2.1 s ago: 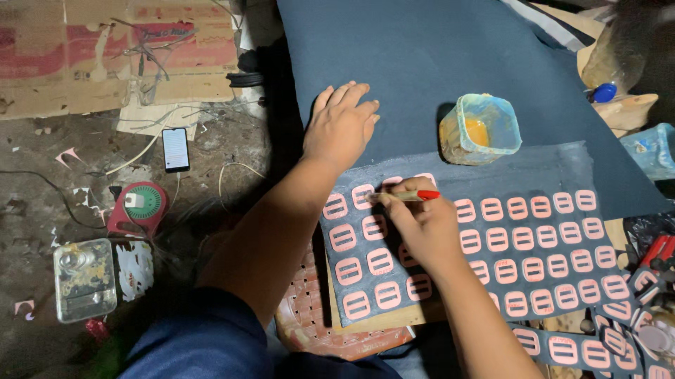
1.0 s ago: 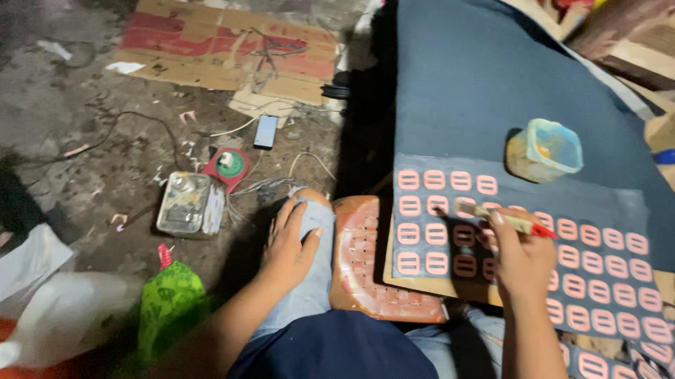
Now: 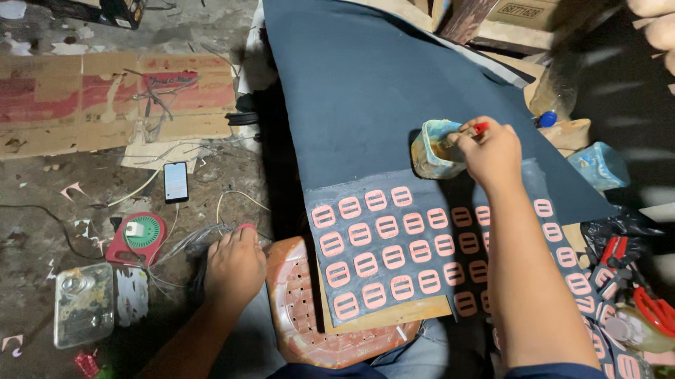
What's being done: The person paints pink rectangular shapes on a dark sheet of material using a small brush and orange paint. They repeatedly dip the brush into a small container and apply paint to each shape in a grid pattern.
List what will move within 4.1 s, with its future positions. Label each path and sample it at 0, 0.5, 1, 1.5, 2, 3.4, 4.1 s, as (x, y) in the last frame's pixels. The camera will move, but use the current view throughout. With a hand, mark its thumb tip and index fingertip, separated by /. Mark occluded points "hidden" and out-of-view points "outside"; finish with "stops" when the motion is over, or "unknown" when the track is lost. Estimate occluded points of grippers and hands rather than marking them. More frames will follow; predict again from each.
small brush with red-tipped handle: (464, 134) (411, 185) (409, 172) (381, 185) (395, 190) (389, 214) (393, 210)
left hand: (260, 243)/(253, 240) (272, 244)/(256, 246) (335, 178)/(341, 164) (337, 169)/(345, 146) (319, 179)/(345, 146) stops
right hand: (454, 136)/(468, 130) (405, 184)/(411, 184) (398, 173)/(408, 176) (376, 194)/(376, 188) (387, 195)/(390, 194) (382, 210)/(389, 213) (386, 213)/(388, 209)

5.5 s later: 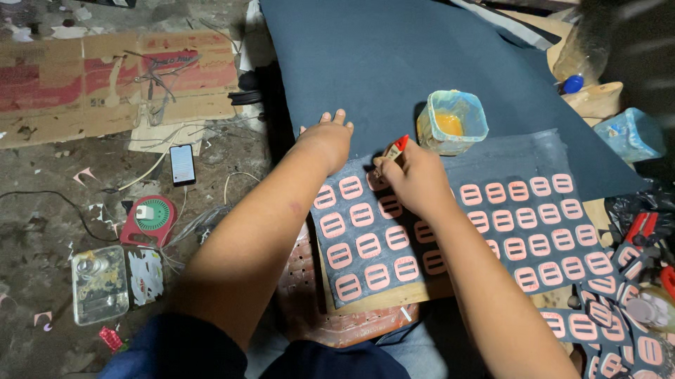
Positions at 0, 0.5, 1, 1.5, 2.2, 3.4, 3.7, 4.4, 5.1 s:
small brush with red-tipped handle: (392, 154) (404, 191) (422, 173) (467, 113) (434, 165) (431, 174) (426, 183) (454, 182) (434, 157)
left hand: (319, 153)/(351, 122) (321, 152)/(351, 121) (329, 151)/(351, 121) (336, 156)/(348, 123) (331, 155)/(347, 123) (331, 155)/(348, 123) (326, 156)/(349, 122) (332, 157)/(348, 123) (336, 156)/(349, 122)
right hand: (385, 160)/(391, 160) (391, 189)/(398, 190) (410, 173)/(412, 181) (462, 111)/(470, 106) (423, 162)/(430, 166) (421, 174)/(426, 171) (419, 180)/(423, 177) (444, 180)/(448, 181) (430, 165)/(426, 157)

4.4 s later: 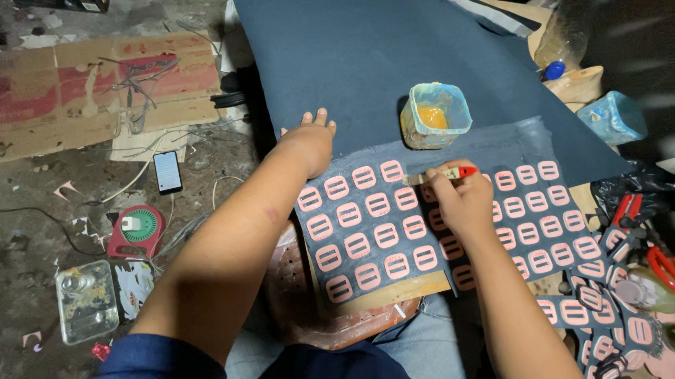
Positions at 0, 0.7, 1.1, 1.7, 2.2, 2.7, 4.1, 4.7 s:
small brush with red-tipped handle: (443, 175) (421, 151) (450, 97) (438, 176) (406, 154) (409, 141) (397, 122) (421, 138)
right hand: (433, 173)/(437, 174) (417, 160)/(413, 151) (442, 99)/(450, 91) (429, 181)/(428, 179) (389, 154)/(396, 157) (393, 142)/(404, 142) (380, 127)/(405, 135) (406, 133)/(419, 135)

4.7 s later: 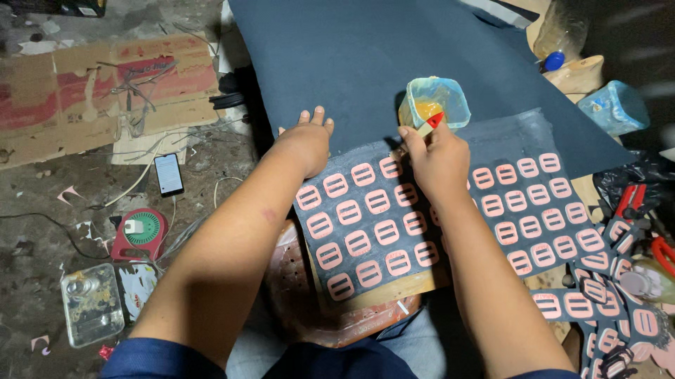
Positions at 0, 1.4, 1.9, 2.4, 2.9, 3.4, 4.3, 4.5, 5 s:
small brush with red-tipped handle: (421, 134) (421, 138) (411, 166) (411, 171) (422, 156) (393, 158) (382, 180) (391, 187) (376, 179)
right hand: (405, 129)/(418, 131) (407, 131)/(413, 127) (395, 167)/(401, 173) (400, 169)/(414, 170) (410, 154)/(418, 156) (382, 155)/(386, 161) (369, 182)/(379, 181) (375, 188)/(382, 188) (362, 176)/(373, 175)

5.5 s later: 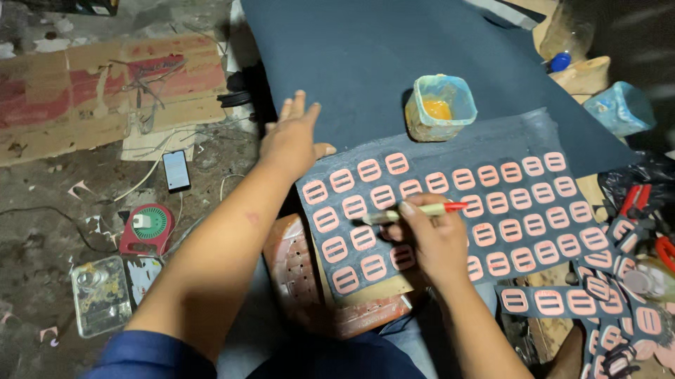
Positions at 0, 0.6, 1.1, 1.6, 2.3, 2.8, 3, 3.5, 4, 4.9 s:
small brush with red-tipped handle: (415, 213) (501, 293) (498, 292) (499, 300) (510, 315) (505, 323) (511, 326) (554, 225) (463, 115) (543, 298)
blue plastic container of orange paint: (440, 107) (440, 107) (384, 113) (361, 114) (356, 109) (444, 115) (447, 120) (457, 119) stops
large dark sheet with pink shapes: (403, 133) (400, 135) (372, 149) (367, 155) (397, 151) stops
left hand: (329, 155)/(316, 105) (294, 138)/(289, 141) (236, 128)/(232, 128) (245, 140)/(217, 116) (351, 134)/(318, 69) (424, 146)/(398, 75) (408, 146)/(397, 80) (331, 105)/(336, 82) (333, 108)/(335, 89) (327, 91)/(328, 81)
right hand: (410, 211)/(408, 208) (504, 275)/(496, 267) (496, 274)/(490, 268) (500, 277)/(486, 278) (528, 309)/(507, 296) (511, 316)/(499, 304) (499, 324)/(507, 306) (549, 232)/(557, 216) (459, 114)/(466, 109) (547, 298)/(533, 285)

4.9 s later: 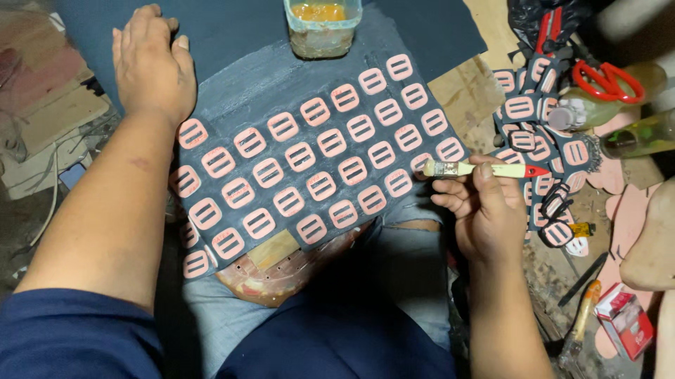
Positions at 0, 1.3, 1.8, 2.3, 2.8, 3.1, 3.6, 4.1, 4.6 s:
small brush with red-tipped handle: (485, 169) (443, 173) (432, 144) (421, 201) (451, 190) (450, 177) (414, 149) (414, 143) (434, 170)
large dark sheet with pink shapes: (285, 89) (285, 89) (285, 89) (285, 89) (285, 88) (281, 74) (277, 67) stops
left hand: (182, 37)/(177, 23) (180, 44)/(175, 27) (184, 46)/(179, 29) (181, 44)/(178, 23) (214, 76)/(189, 37) (208, 62)/(184, 20) (205, 56)/(178, 10) stops
right hand: (488, 168)/(474, 161) (421, 177)/(425, 172) (414, 153)/(426, 143) (408, 209)/(414, 201) (445, 185)/(435, 182) (445, 175)/(436, 171) (398, 156)/(406, 154) (398, 147)/(413, 154) (417, 168)/(422, 171)

